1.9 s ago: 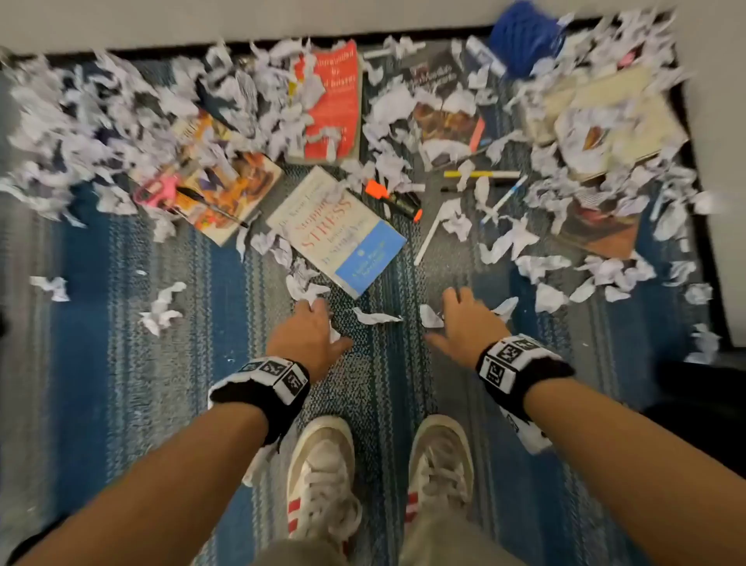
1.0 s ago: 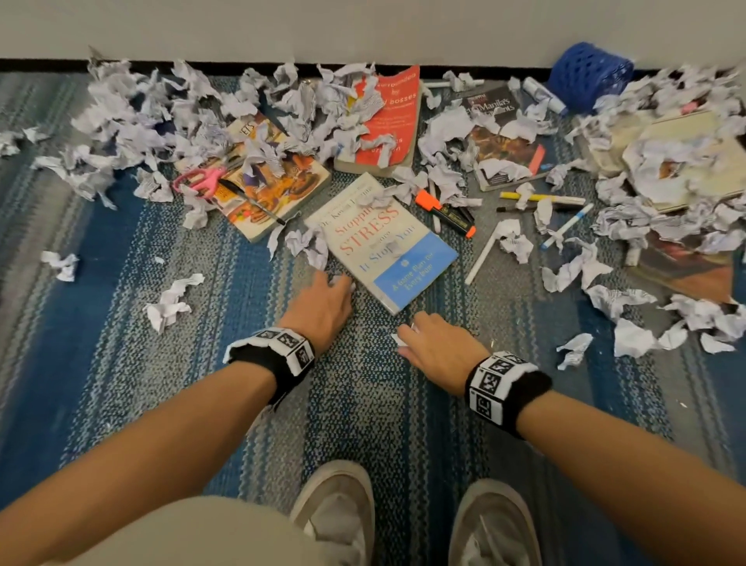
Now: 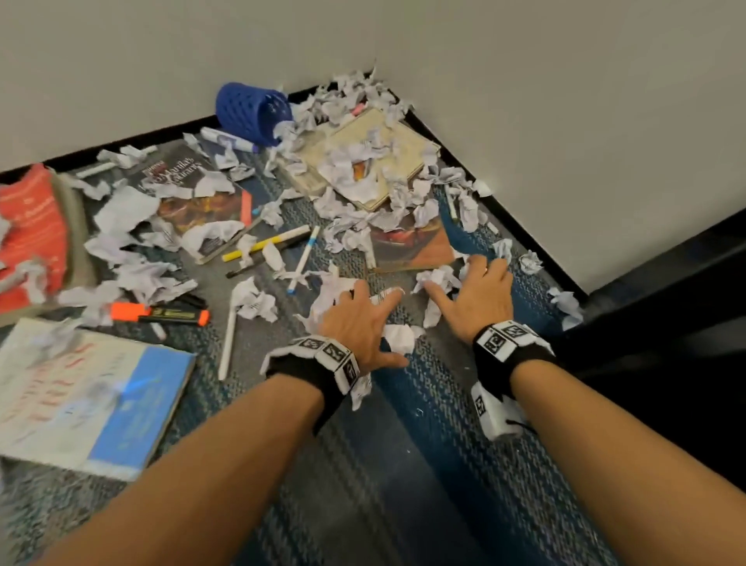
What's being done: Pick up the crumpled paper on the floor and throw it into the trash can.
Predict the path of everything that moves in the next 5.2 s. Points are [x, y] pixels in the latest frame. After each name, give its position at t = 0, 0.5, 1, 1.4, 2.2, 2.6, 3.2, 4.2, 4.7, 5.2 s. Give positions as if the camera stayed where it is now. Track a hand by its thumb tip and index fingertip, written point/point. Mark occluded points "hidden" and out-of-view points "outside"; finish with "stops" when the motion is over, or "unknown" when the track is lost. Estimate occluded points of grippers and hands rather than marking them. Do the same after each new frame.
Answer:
bunch of crumpled paper: [441, 284] [403, 294] [384, 290] [313, 283] [392, 339] [391, 329] [383, 355] outside outside hidden
left hand: [409, 359]/[396, 289] [385, 314]/[373, 296] [368, 296]/[339, 309] [296, 300]/[270, 276] [305, 271]/[289, 275] [323, 291]/[307, 301] [360, 366]/[347, 371] outside outside [483, 299]/[469, 296]
right hand: [426, 282]/[471, 267] [422, 293]/[433, 287] [383, 302]/[389, 265] [313, 306]/[325, 265] [374, 375]/[404, 358] [385, 329]/[401, 306] [405, 352]/[410, 347] outside outside [676, 318]/[678, 306]

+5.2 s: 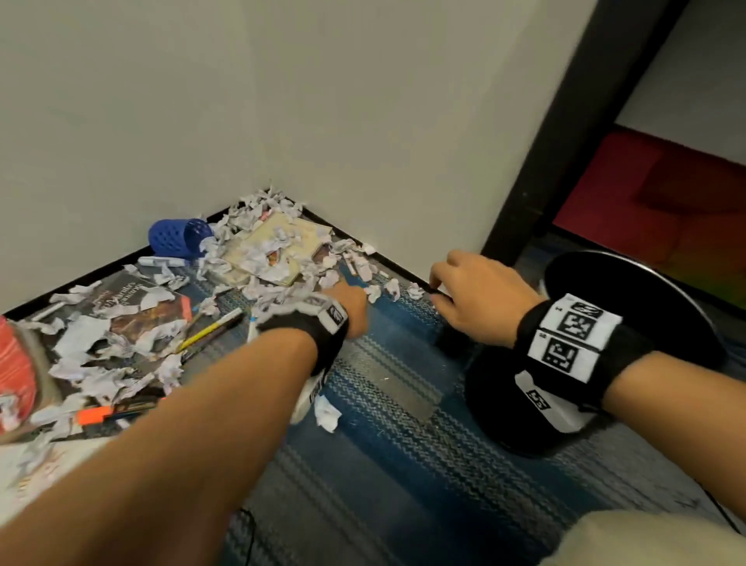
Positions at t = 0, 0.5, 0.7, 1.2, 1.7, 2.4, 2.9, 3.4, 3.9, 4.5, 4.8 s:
bunch of crumpled paper: hidden [395, 289] [395, 289] [395, 289] [395, 290] [366, 271] [269, 261] [317, 282] [313, 299] [479, 264] [663, 266]
left hand: [359, 316]/[353, 318] [331, 385]/[330, 374] [334, 333]/[337, 324] [381, 305]/[372, 287] [386, 300]/[389, 276] [330, 279]/[300, 264] [288, 253]/[276, 261] [297, 282]/[263, 273] [294, 289]/[282, 291] [481, 240]/[454, 257] [666, 239]/[628, 259]
right hand: [428, 289]/[436, 284] [389, 352]/[399, 339] [402, 325]/[407, 308] [419, 315]/[427, 303] [401, 284]/[412, 271] [368, 256]/[378, 253] [374, 276]/[376, 272] [302, 281]/[324, 272] [328, 301]/[328, 291] [479, 255]/[491, 271] [649, 253]/[708, 279]

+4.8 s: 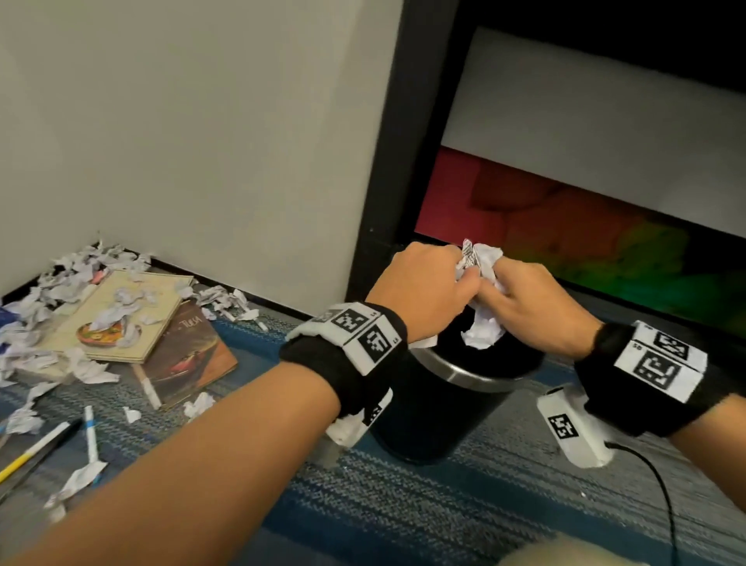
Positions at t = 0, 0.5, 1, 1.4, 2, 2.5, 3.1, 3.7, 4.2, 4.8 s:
bunch of crumpled paper: [478, 292] [456, 357] hidden hidden hidden hidden hidden hidden hidden hidden
left hand: [476, 266]/[452, 289] [466, 332]/[456, 292] [266, 291]/[266, 297] [34, 422]/[32, 423] [93, 476]/[89, 466] outside outside outside outside outside
right hand: [469, 277]/[510, 295] [466, 356]/[458, 313] [317, 286]/[332, 283] [85, 361]/[109, 341] [165, 421]/[172, 409] [100, 416]/[112, 402] [55, 377]/[77, 356] [55, 429]/[43, 429] [44, 414]/[50, 399] outside

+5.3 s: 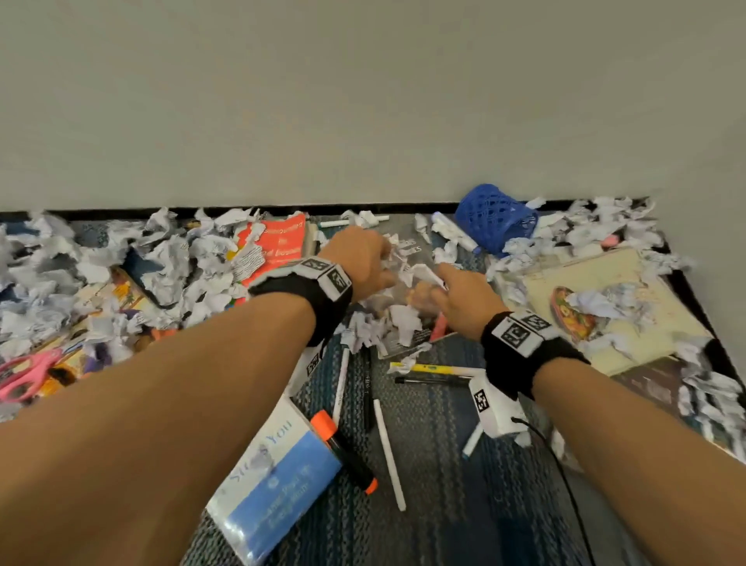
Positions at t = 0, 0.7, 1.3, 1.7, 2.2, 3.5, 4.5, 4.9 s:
bunch of crumpled paper: [608, 303] [608, 303] [608, 303] [608, 303] [608, 303] [608, 303] [618, 305] [594, 296]

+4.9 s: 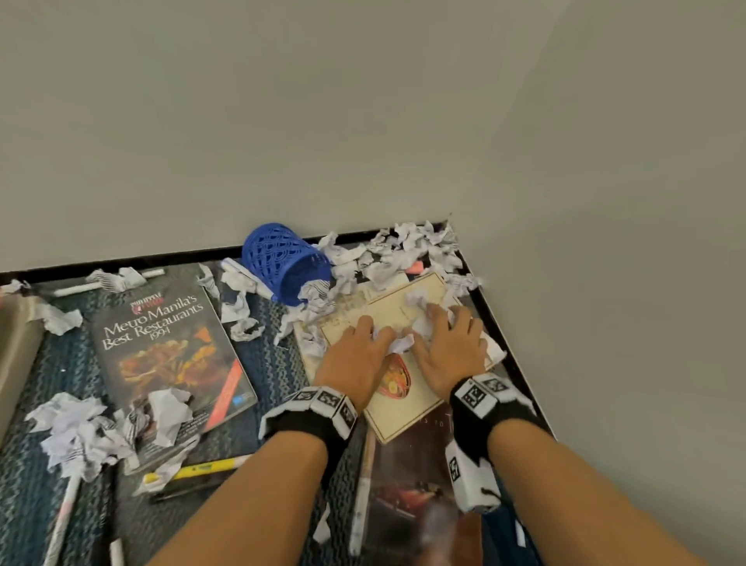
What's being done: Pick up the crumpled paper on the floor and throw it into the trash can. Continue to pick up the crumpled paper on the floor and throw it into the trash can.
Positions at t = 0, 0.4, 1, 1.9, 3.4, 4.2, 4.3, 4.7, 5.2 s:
blue mesh pen holder: [287, 264] [287, 264] [273, 264] [181, 309] stops
bunch of crumpled paper: [408, 329] [357, 315] [337, 257] [284, 368] hidden hidden hidden hidden hidden
handful of crumpled paper: [91, 434] [91, 434] [91, 434] [91, 434] [91, 434] [91, 434] [91, 434] [91, 434] [147, 405]
left hand: [394, 352]/[386, 334] [352, 332]/[340, 336] [303, 321]/[281, 325] [218, 384]/[214, 371] unknown
right hand: [410, 332]/[430, 305] [402, 329]/[417, 313] [335, 276]/[350, 244] [306, 379]/[314, 362] unknown

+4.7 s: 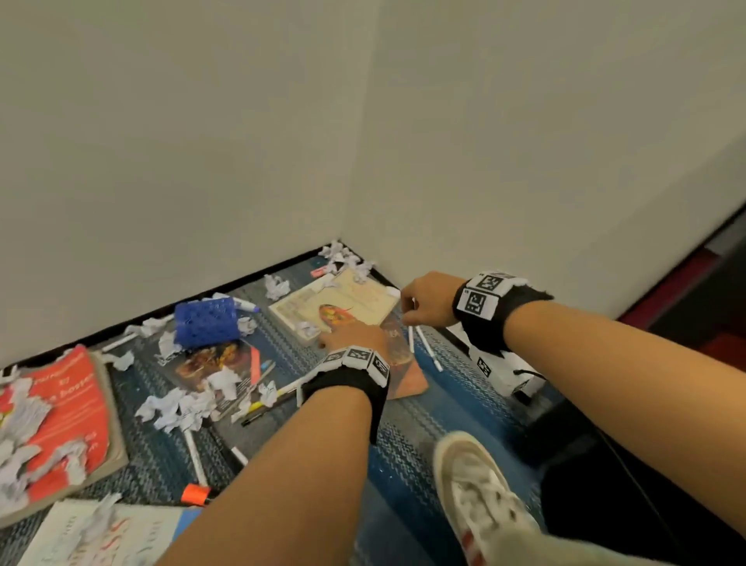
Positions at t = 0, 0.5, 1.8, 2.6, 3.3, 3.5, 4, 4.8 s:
handful of crumpled paper: [186, 405] [216, 376] [233, 400] [238, 392] [263, 330] [269, 315] [282, 280] [316, 269]
left hand: [371, 351]/[364, 339] [232, 379]/[218, 349] [219, 404]/[210, 388] [249, 384]/[232, 381] [312, 353]/[293, 360] [319, 312]/[305, 334] [298, 290]/[287, 288] [324, 262]/[313, 275]
right hand: [401, 319]/[409, 313] [318, 385]/[322, 369] [331, 396]/[338, 383] [290, 394]/[299, 395] [387, 293]/[391, 287] [393, 293]/[398, 293] [365, 268]/[373, 267] [340, 239]/[343, 232]

